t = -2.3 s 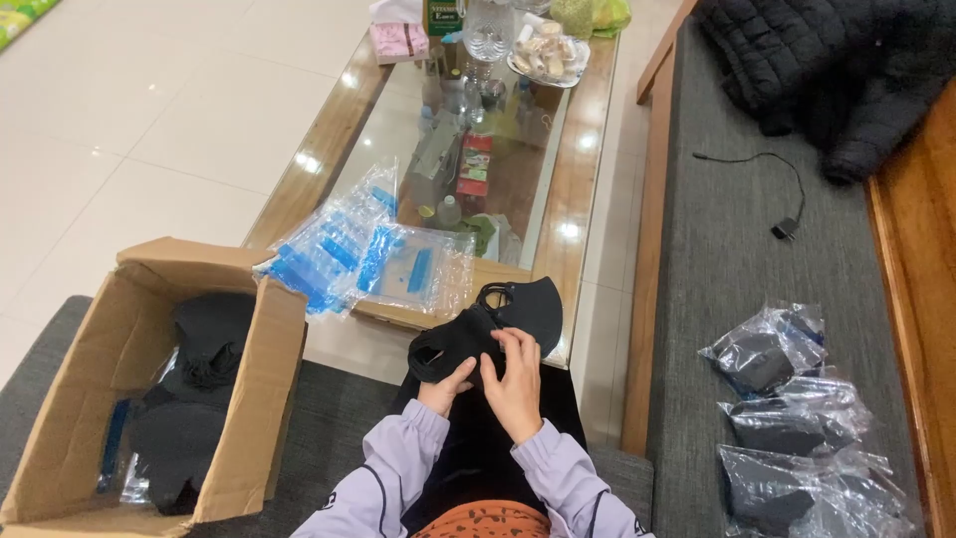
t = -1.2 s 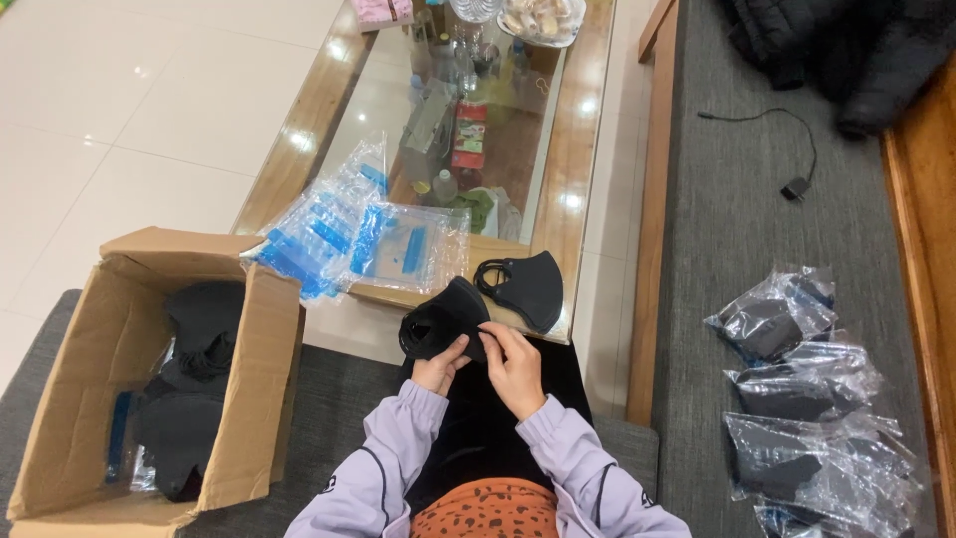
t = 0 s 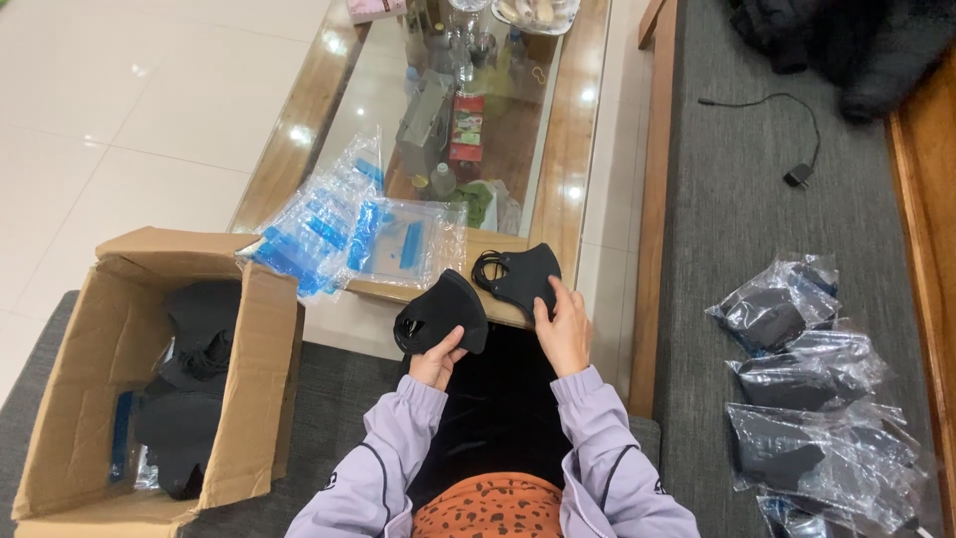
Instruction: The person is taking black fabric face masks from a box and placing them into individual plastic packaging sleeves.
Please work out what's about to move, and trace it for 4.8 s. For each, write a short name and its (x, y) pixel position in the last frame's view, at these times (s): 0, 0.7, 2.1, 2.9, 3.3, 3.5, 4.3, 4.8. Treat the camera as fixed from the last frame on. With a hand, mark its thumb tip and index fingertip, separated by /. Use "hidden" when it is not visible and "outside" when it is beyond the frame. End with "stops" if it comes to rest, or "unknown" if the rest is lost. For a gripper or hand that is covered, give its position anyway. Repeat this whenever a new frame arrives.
black fabric face mask: hidden hidden hidden hidden hidden (459, 316) (464, 308) (527, 279)
left hand: (459, 321)/(454, 320) (469, 339)/(459, 319) (469, 325)/(461, 316) (471, 328)/(465, 320) (478, 332)/(463, 317) (475, 332)/(459, 317) (464, 329)/(463, 328) (456, 318)/(460, 321)
right hand: (540, 300)/(552, 281) (474, 331)/(490, 288) (481, 335)/(484, 304) (487, 333)/(484, 305) (486, 330)/(494, 315) (477, 336)/(484, 332) (502, 317)/(501, 307) (550, 296)/(556, 291)

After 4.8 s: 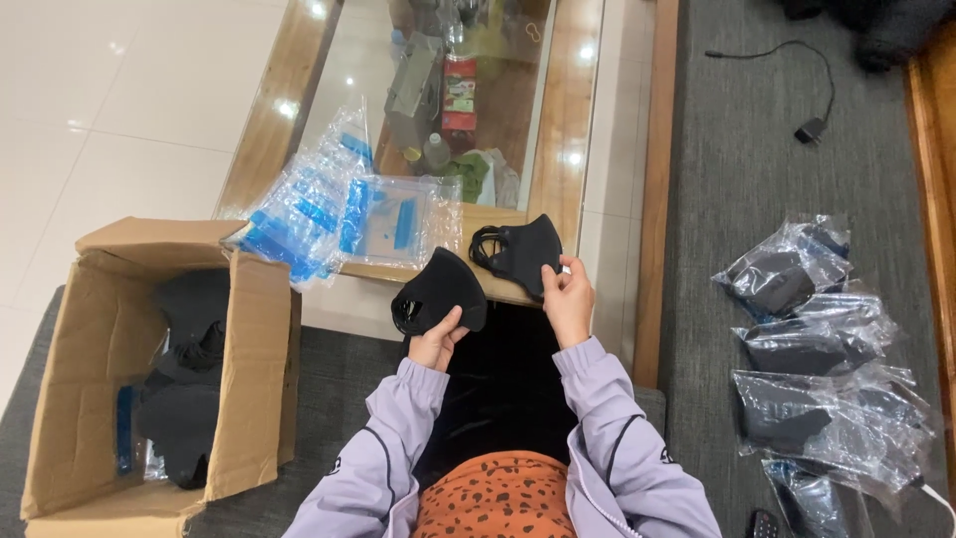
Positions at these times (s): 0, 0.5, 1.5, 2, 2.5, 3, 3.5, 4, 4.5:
left hand: (452, 296)/(456, 298) (458, 305)/(460, 299) (469, 320)/(456, 296) (468, 312)/(460, 298) (472, 313)/(459, 297) (473, 313)/(461, 299) (474, 313)/(459, 297) (474, 314)/(457, 295) (467, 310)/(458, 297)
right hand: (548, 269)/(555, 263) (517, 279)/(525, 247) (475, 311)/(485, 269) (476, 313)/(487, 269) (480, 310)/(480, 274) (478, 311)/(477, 297) (475, 313)/(473, 301) (475, 314)/(470, 299) (472, 321)/(464, 312)

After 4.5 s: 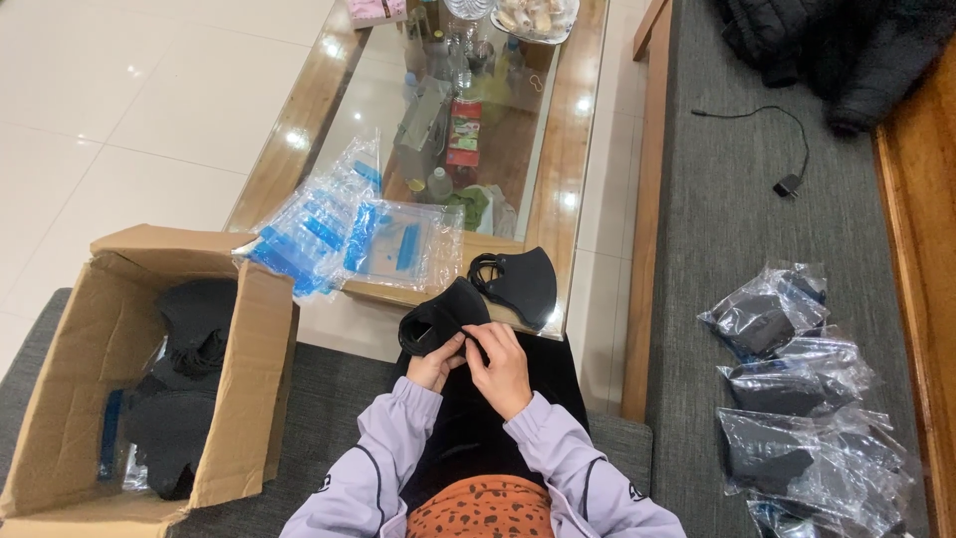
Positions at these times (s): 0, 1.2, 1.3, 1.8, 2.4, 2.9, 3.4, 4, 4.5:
black fabric face mask: (456, 311) (509, 276) (516, 275) (517, 277) stops
left hand: (463, 332)/(456, 319) (444, 316)/(449, 324) (444, 315)/(447, 321) (455, 329)/(456, 327) (468, 336)/(456, 321) (466, 330)/(451, 316) (470, 331)/(451, 315) (460, 330)/(449, 315) (462, 330)/(450, 315)
right hand: (470, 338)/(464, 329) (532, 292)/(539, 285) (536, 291)/(543, 284) (539, 291)/(555, 274) (480, 327)/(487, 293) (475, 334)/(476, 305) (482, 332)/(486, 318) (471, 341)/(468, 334) (480, 337)/(480, 308)

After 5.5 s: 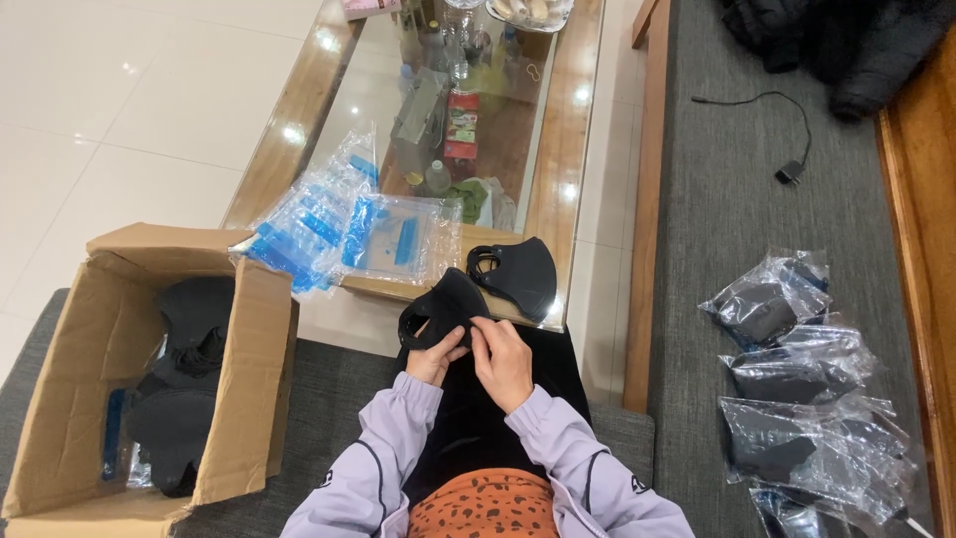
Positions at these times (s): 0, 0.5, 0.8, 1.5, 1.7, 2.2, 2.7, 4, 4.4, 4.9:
black fabric face mask: (456, 303) (497, 276) (515, 267) (514, 267) (514, 266) (519, 273) stops
right hand: (476, 330)/(471, 321) (521, 298)/(522, 294) (538, 284)/(541, 278) (511, 294)/(522, 265) (510, 295)/(522, 265) (495, 309)/(501, 279) (477, 324)/(482, 288) (479, 324)/(482, 309) (470, 328)/(473, 324) (474, 329)/(472, 321)

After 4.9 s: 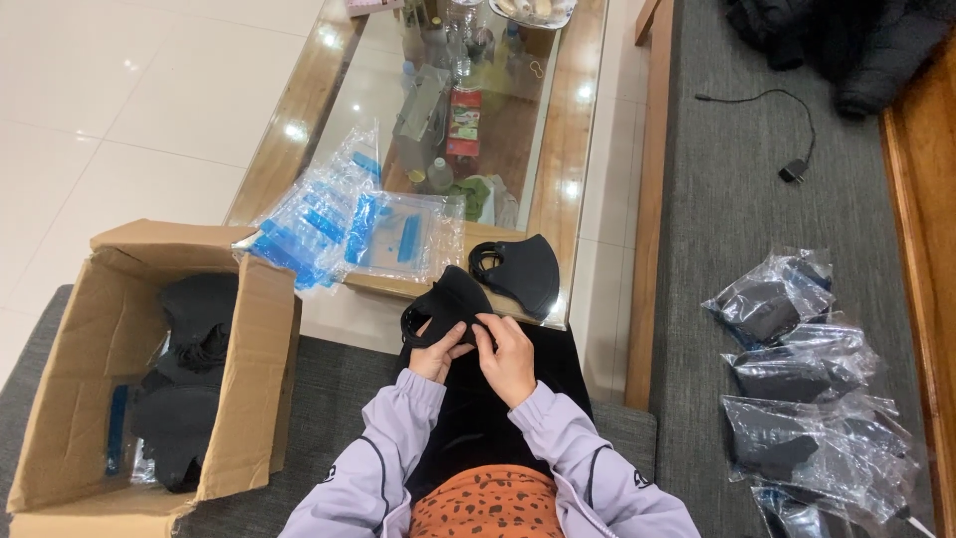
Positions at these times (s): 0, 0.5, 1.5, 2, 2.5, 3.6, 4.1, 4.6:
black fabric face mask: (459, 299) (459, 298) (520, 266) (519, 263) (516, 261) (525, 271) stops
left hand: (468, 322)/(456, 306) (469, 323)/(452, 306) (460, 321)/(448, 309) (461, 322)/(447, 307) (462, 324)/(451, 310) (484, 335)/(474, 324) (481, 333)/(473, 327) (470, 326)/(463, 316)
right hand: (478, 325)/(476, 318) (481, 326)/(473, 318) (542, 286)/(562, 275) (516, 291)/(526, 262) (516, 290)/(529, 262) (483, 307)/(481, 281) (476, 313)/(483, 310) (473, 326)/(476, 318)

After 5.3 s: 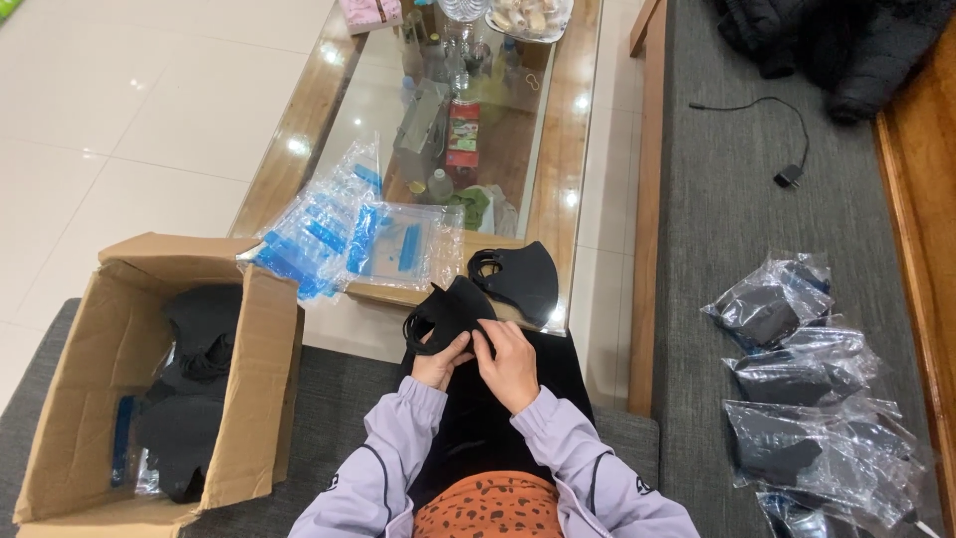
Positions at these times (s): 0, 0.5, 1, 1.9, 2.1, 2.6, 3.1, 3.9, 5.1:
stack of black face masks: (447, 317) (447, 320) (445, 316) (452, 317) (453, 317) (458, 322) (459, 333) (447, 317) (445, 314)
black fabric face mask: (460, 308) (465, 305) (516, 270) (517, 270) (520, 272) (520, 272) (520, 272) (520, 272) hidden
black fabric face mask: hidden hidden hidden hidden hidden hidden hidden (459, 309) (516, 272)
left hand: (472, 332)/(459, 316) (463, 325)/(454, 312) (458, 325)/(449, 314) (465, 327)/(454, 310) (464, 326)/(454, 312) (479, 338)/(467, 323) (489, 346)/(481, 336) (467, 335)/(458, 319) (455, 323)/(448, 311)
right hand: (476, 331)/(476, 323) (502, 308)/(500, 297) (540, 293)/(549, 283) (533, 292)/(545, 277) (499, 307)/(509, 284) (485, 320)/(492, 287) (488, 313)/(484, 300) (477, 333)/(467, 326) (532, 293)/(539, 283)

